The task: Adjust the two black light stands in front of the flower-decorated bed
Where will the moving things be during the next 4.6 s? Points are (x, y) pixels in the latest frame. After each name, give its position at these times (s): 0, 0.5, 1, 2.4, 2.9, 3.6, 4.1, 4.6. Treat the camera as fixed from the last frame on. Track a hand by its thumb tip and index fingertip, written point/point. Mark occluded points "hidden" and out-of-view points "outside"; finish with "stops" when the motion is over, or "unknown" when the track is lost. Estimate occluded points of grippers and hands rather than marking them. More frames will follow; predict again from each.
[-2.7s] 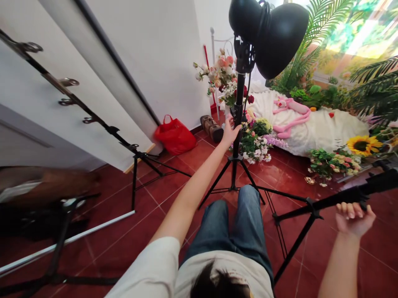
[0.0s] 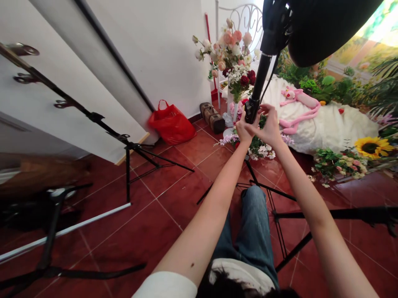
black light stand with dome reflector lamp: (251, 114) (251, 112) (253, 111) (252, 113) (251, 113) (251, 114) (251, 115) (243, 124)
left hand: (258, 114)/(252, 113) (254, 118)/(252, 116) (257, 113)/(254, 115) (256, 113)/(253, 113) (257, 113)/(254, 114) (257, 113)/(253, 113) (260, 118)/(254, 119) (286, 169)/(282, 163)
right hand: (252, 117)/(260, 107) (248, 92)/(257, 79) (251, 96)/(262, 70) (250, 120)/(253, 123) (252, 121)/(245, 122) (254, 117)/(260, 124) (270, 166)/(273, 166) (363, 215)/(358, 212)

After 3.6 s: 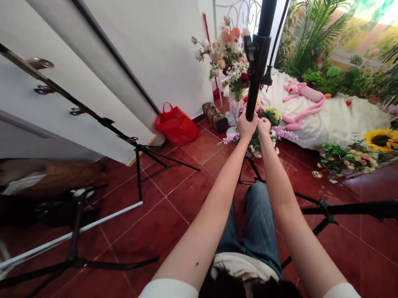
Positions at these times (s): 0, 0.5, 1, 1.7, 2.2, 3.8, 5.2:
black light stand with dome reflector lamp: (251, 110) (251, 113) (276, 132) stops
black light stand with LED studio light: (376, 209) (376, 209) (376, 209) outside outside outside outside
left hand: (256, 109)/(253, 109) (260, 114)/(254, 115) (288, 164)/(284, 159) outside outside outside outside
right hand: (254, 114)/(261, 120) (271, 162)/(274, 162) (370, 209)/(364, 206) (389, 210)/(395, 227) (374, 224)/(377, 223) outside outside/(388, 226)

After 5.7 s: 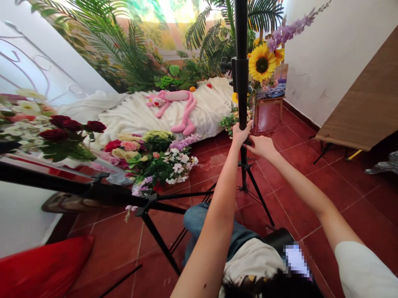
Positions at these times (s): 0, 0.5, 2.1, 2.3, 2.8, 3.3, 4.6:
black light stand with dome reflector lamp: (78, 186) (78, 186) outside outside outside (3, 179) (6, 183)
black light stand with LED studio light: (243, 116) (243, 117) (190, 166) stops
left hand: (256, 120)/(249, 129) (256, 120)/(249, 129) (49, 160)/(61, 174) (49, 166)/(63, 176) (55, 168)/(64, 173) (62, 168)/(71, 171) (53, 166)/(68, 170)
right hand: (245, 145)/(251, 143) (242, 144)/(251, 149) (244, 139)/(251, 151) (231, 146)/(237, 156) (123, 171)/(112, 171) (104, 172)/(101, 173) (105, 173)/(103, 175)

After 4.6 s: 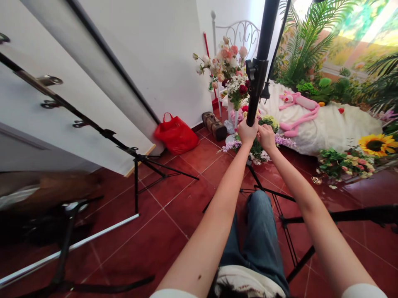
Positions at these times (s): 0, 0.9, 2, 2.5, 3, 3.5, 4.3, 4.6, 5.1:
black light stand with dome reflector lamp: (252, 114) (252, 116) (251, 118) (251, 127) (251, 124) stops
left hand: (257, 115)/(255, 120) (257, 115)/(255, 121) (259, 118)/(256, 123) (257, 137)/(251, 132) stops
right hand: (257, 132)/(255, 133) (258, 136)/(255, 128) (246, 78)/(261, 42) (243, 115)/(244, 101) (245, 126)/(249, 104) (257, 141)/(255, 132) (258, 132)/(262, 131) (266, 139)/(266, 138) (262, 131)/(255, 129)

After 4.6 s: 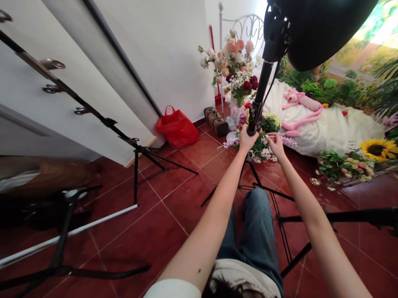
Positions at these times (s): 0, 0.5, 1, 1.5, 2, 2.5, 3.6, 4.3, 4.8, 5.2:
black light stand with dome reflector lamp: (253, 121) (253, 120) (253, 120) (253, 120) (254, 117) (251, 129) stops
black light stand with LED studio light: (379, 217) (379, 217) (379, 217) (379, 217) (379, 217) (379, 217) outside outside outside outside
left hand: (257, 133)/(250, 131) (259, 132)/(251, 131) (257, 133)/(250, 130) (258, 133)/(252, 130) (257, 137)/(255, 133) (265, 166)/(255, 165) outside outside outside outside
right hand: (267, 137)/(268, 136) (264, 129)/(257, 126) (260, 123)/(255, 126) (256, 121)/(254, 125) (268, 159)/(264, 151) (362, 220)/(349, 214) (395, 222)/(389, 236) outside outside outside

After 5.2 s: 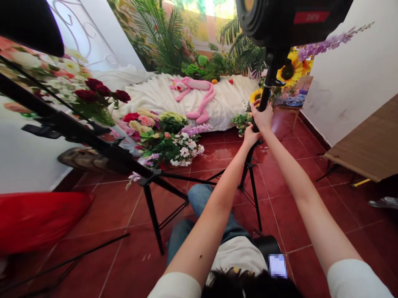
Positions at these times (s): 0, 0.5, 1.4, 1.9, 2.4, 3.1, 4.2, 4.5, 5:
black light stand with dome reflector lamp: (103, 147) (103, 147) (103, 147) (103, 147) (103, 147) (103, 147) (103, 147) (103, 147) (83, 127)
black light stand with LED studio light: (259, 121) (257, 122) (258, 120) (257, 121) (258, 120) (258, 120) (250, 124) stops
right hand: (249, 97)/(251, 98) (246, 102)/(251, 102) (256, 144)/(261, 144) (258, 137)/(259, 149) (260, 136)/(262, 150) (254, 142)/(260, 144) (253, 141)/(265, 148) (245, 142)/(249, 152) (135, 128)/(146, 139)

